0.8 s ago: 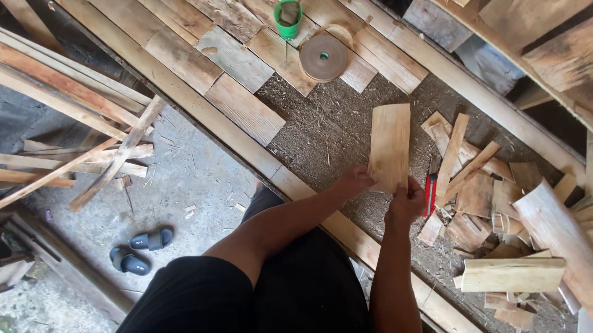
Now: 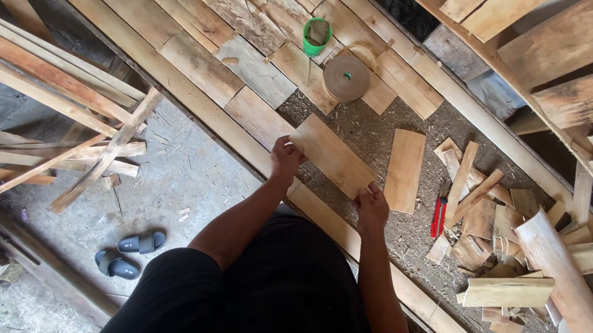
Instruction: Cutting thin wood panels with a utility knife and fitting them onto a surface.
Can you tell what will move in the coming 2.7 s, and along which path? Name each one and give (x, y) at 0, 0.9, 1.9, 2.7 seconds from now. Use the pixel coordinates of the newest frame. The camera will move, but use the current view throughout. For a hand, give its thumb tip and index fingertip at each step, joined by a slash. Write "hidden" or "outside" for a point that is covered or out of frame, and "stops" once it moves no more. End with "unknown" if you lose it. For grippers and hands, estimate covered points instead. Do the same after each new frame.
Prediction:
thin rectangular light wood panel: (334, 155) (321, 118) stops
left hand: (302, 146)/(296, 138) (270, 109)/(272, 93) (271, 110)/(278, 93) (272, 112)/(279, 94)
right hand: (363, 189)/(367, 182) (351, 147)/(358, 144) stops

